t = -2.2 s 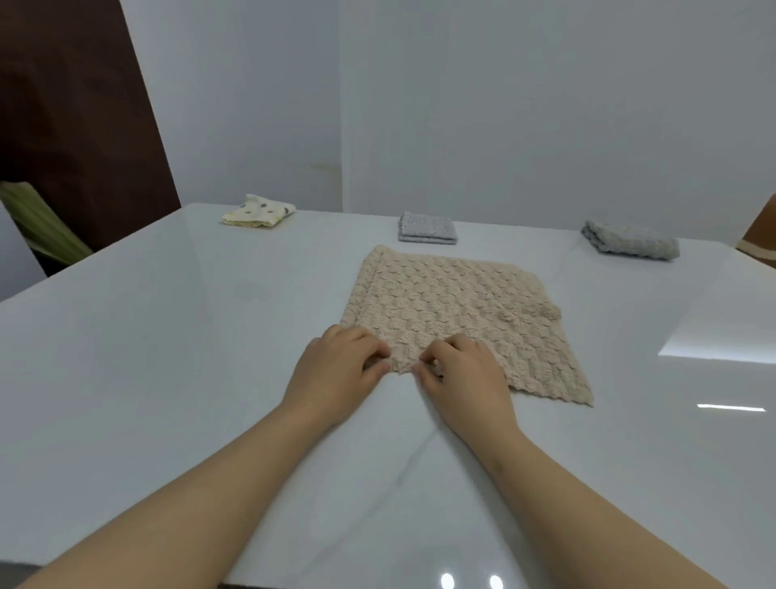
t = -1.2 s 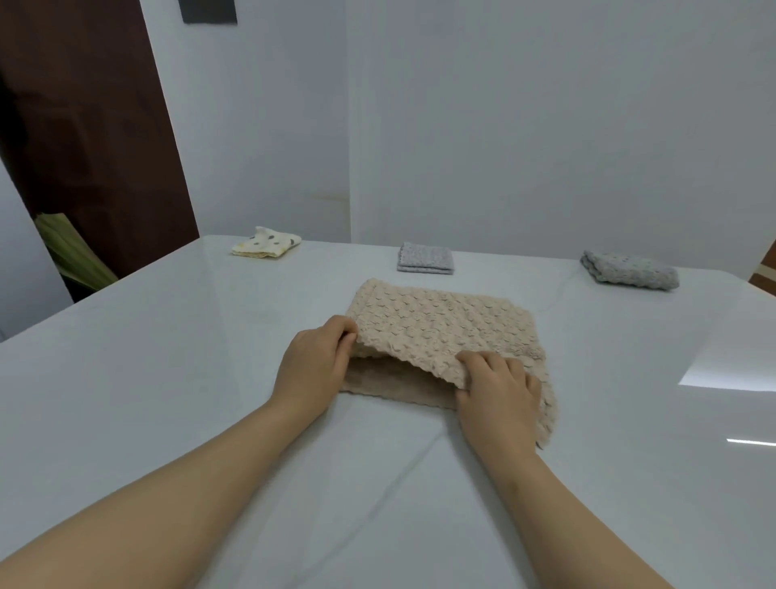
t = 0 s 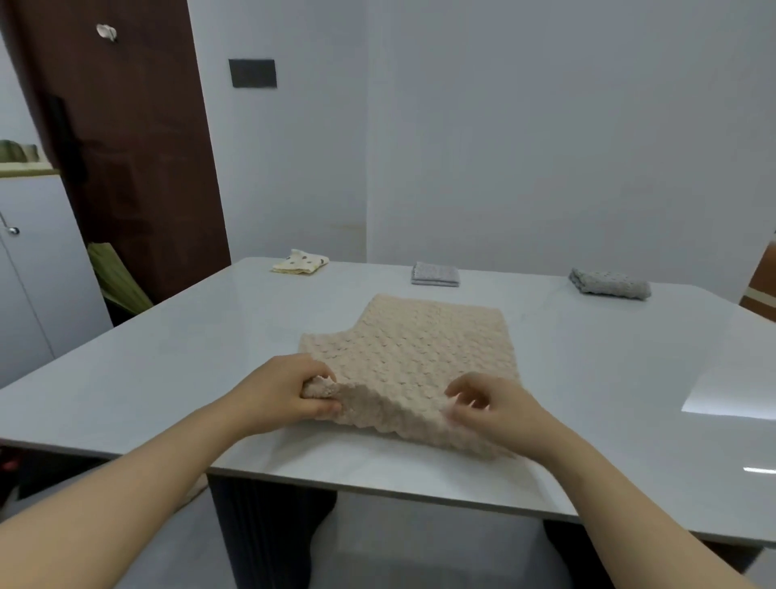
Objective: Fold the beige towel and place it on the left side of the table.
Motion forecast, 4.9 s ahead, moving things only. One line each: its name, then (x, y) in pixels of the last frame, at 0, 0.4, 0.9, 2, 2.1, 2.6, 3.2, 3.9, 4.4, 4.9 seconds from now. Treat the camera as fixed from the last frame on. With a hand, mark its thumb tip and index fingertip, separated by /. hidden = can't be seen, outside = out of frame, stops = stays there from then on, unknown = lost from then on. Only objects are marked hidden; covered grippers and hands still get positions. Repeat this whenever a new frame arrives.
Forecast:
beige textured towel: (400, 389) (372, 405) (365, 381) (373, 362) (373, 363) (371, 363) (363, 352) (348, 374) (356, 360) (351, 344)
left hand: (348, 403)/(341, 377) (304, 457)/(313, 432) (299, 368)/(302, 369) (304, 328)/(304, 334) (303, 329)/(304, 332) (311, 334)/(311, 333) (285, 314)/(286, 314) (263, 339)/(266, 342) (263, 324)/(270, 329) (259, 297)/(259, 302)
right hand: (442, 407)/(440, 396) (427, 491)/(418, 436) (442, 384)/(439, 380) (439, 324)/(448, 337) (441, 326)/(453, 338) (434, 333)/(428, 331) (427, 314)/(430, 322) (412, 332)/(419, 346) (423, 307)/(420, 322) (424, 309)/(426, 305)

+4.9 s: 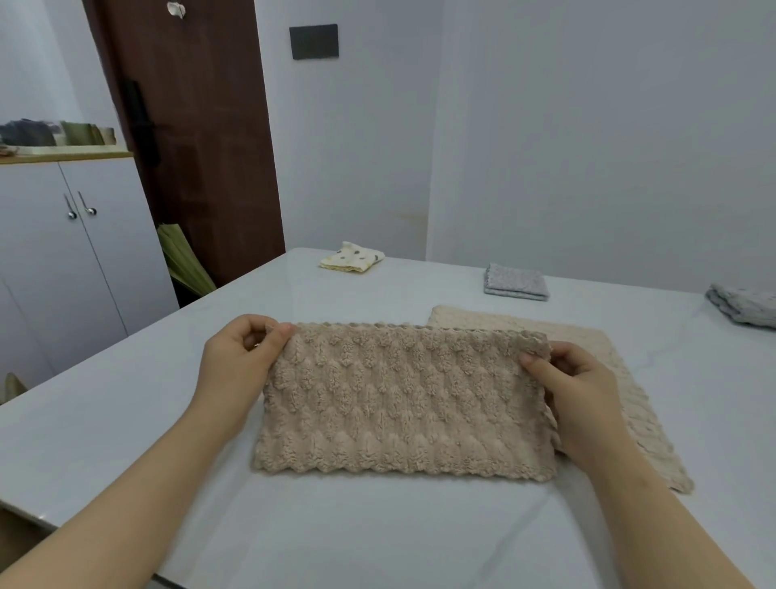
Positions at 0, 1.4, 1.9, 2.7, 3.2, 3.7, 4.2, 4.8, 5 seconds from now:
beige textured towel: (407, 401) (420, 431) (429, 418) (445, 459) (387, 447) (347, 450) (352, 449) (360, 454) (359, 449)
left hand: (287, 321)/(286, 330) (410, 427)/(402, 381) (355, 464)/(384, 432) (405, 481)/(402, 421) (312, 364)/(321, 367) (306, 413)/(319, 387) (315, 426)/(319, 393) (334, 446)/(336, 401) (334, 447)/(334, 398)
right hand: (518, 355)/(523, 352) (492, 380)/(510, 342) (503, 393)/(501, 362) (535, 434)/(533, 393) (407, 360)/(420, 308) (370, 374)/(360, 361) (368, 426)/(372, 421) (373, 430)/(371, 393) (372, 441)/(384, 395)

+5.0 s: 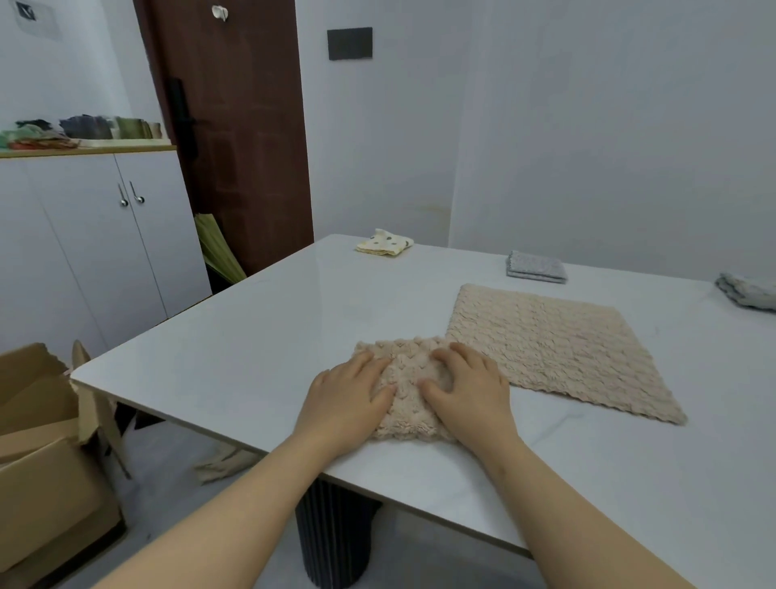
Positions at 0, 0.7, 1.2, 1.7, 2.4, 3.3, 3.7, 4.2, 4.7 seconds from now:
beige textured towel: (406, 389) (402, 386) (401, 379) (371, 331) (297, 268) (270, 281) stops
left hand: (393, 377)/(389, 344) (397, 387)/(369, 377) (380, 368)/(372, 362) (341, 314)/(343, 313) (271, 267)/(264, 238) (313, 255)/(326, 253) (432, 285)/(446, 289) (505, 360)/(496, 347) (484, 363)/(478, 366)
right hand: (423, 374)/(430, 343) (425, 381)/(457, 400) (433, 379)/(451, 377) (392, 327)/(407, 321) (312, 263)/(321, 260) (343, 268)/(344, 269) (451, 292)/(445, 292) (505, 351)/(503, 360) (510, 365)/(509, 357)

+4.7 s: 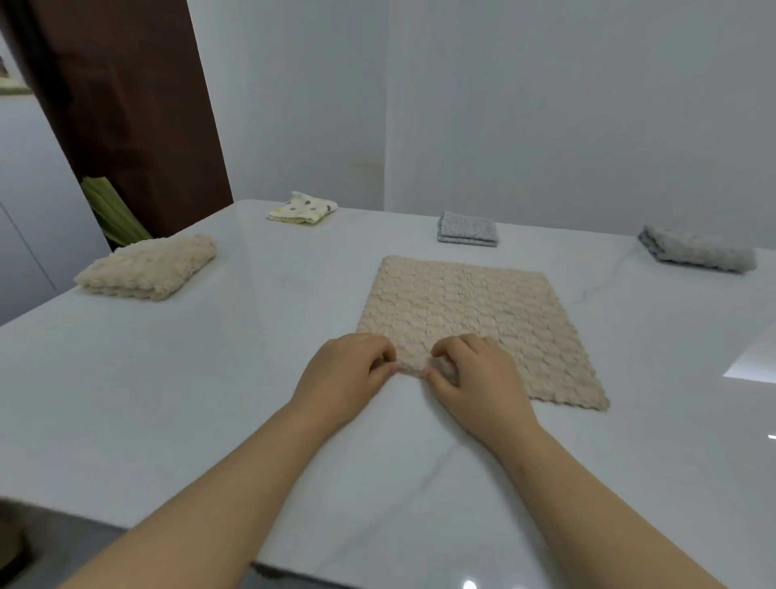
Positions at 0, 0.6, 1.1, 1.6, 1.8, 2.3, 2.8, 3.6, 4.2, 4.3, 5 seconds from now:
beige textured towel: (473, 322) (461, 327) (456, 333) (448, 332) (442, 336) (445, 347) (444, 381) (446, 412) (403, 370) stops
left hand: (398, 356)/(393, 359) (370, 366)/(376, 345) (370, 360)/(371, 343) (337, 370)/(358, 372) (327, 381)/(348, 365) (325, 391)/(337, 401) (284, 384)/(310, 393) (354, 350)/(351, 354) (304, 318)/(303, 322) (304, 317)/(305, 322) (312, 324)/(298, 317)
right hand: (426, 357)/(427, 346) (467, 373)/(457, 375) (446, 386)/(456, 371) (560, 409)/(533, 380) (578, 423)/(550, 399) (591, 437)/(568, 436) (629, 452)/(618, 466) (567, 382)/(579, 401) (494, 339)/(493, 340) (496, 339)/(493, 342) (490, 331)/(502, 329)

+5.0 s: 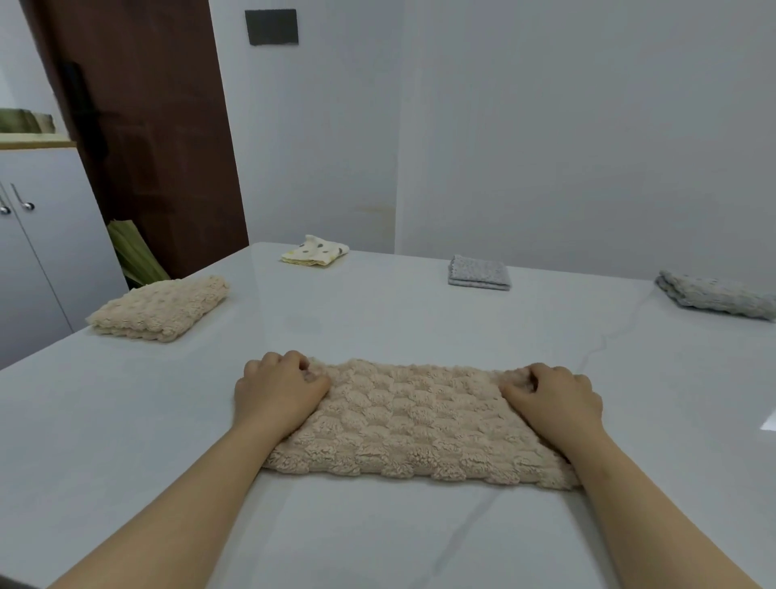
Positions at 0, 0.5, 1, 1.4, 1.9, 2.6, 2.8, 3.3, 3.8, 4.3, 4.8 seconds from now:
beige textured towel: (418, 421) (415, 418) (420, 408) (413, 413) (412, 413) (432, 403) (430, 406) (354, 419) (368, 415) (373, 421) (368, 434)
left hand: (320, 369)/(307, 361) (316, 346)/(320, 349) (287, 347)/(290, 342) (324, 345)/(341, 320) (433, 431)/(422, 385) (414, 418)/(404, 375) (409, 401)/(404, 370) (305, 341)/(331, 335) (311, 397)/(322, 394) (355, 404)/(358, 376) (353, 426)/(285, 407)
right hand: (506, 380)/(519, 377) (508, 364)/(501, 350) (514, 337)/(535, 352) (492, 377)/(503, 349) (500, 408)/(495, 356) (536, 375)/(550, 336) (505, 351)/(521, 313) (324, 411)/(313, 373) (412, 403)/(411, 381) (398, 404)/(410, 367) (418, 429)/(435, 406)

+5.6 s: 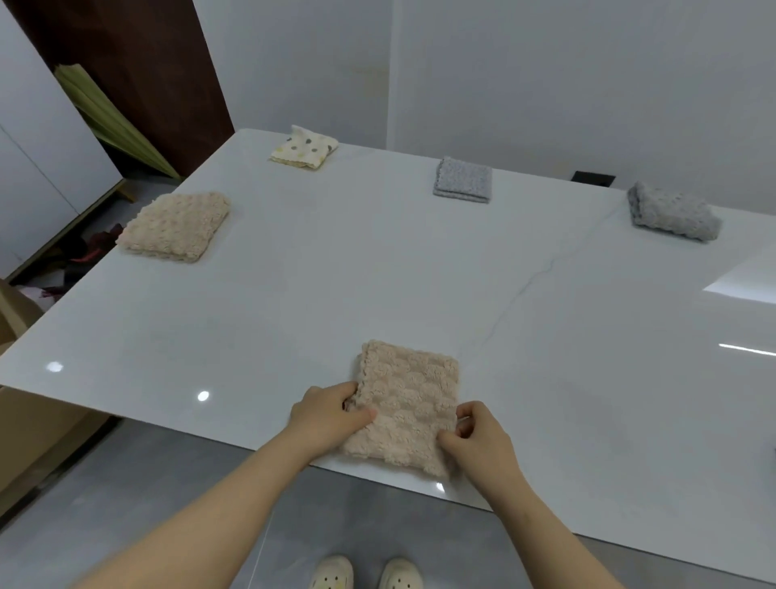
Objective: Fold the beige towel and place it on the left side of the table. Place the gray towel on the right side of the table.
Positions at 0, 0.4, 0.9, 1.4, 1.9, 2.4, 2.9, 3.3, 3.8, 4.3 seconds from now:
gray checker-textured towel: hidden outside outside outside (773, 493) (748, 489) (711, 482) (721, 491) (743, 498) (773, 511)
left hand: (380, 406)/(377, 398) (376, 408)/(354, 354) (538, 419)/(539, 410) (682, 497)/(674, 483) (691, 506)/(682, 493) outside/(726, 484) (745, 510)/(684, 462) (720, 503)/(693, 482) (717, 497)/(687, 471) (624, 437)/(610, 420)
right hand: (441, 432)/(447, 418) (442, 431)/(450, 419) (592, 429)/(583, 423) outside outside outside outside outside outside (741, 457)/(727, 418)

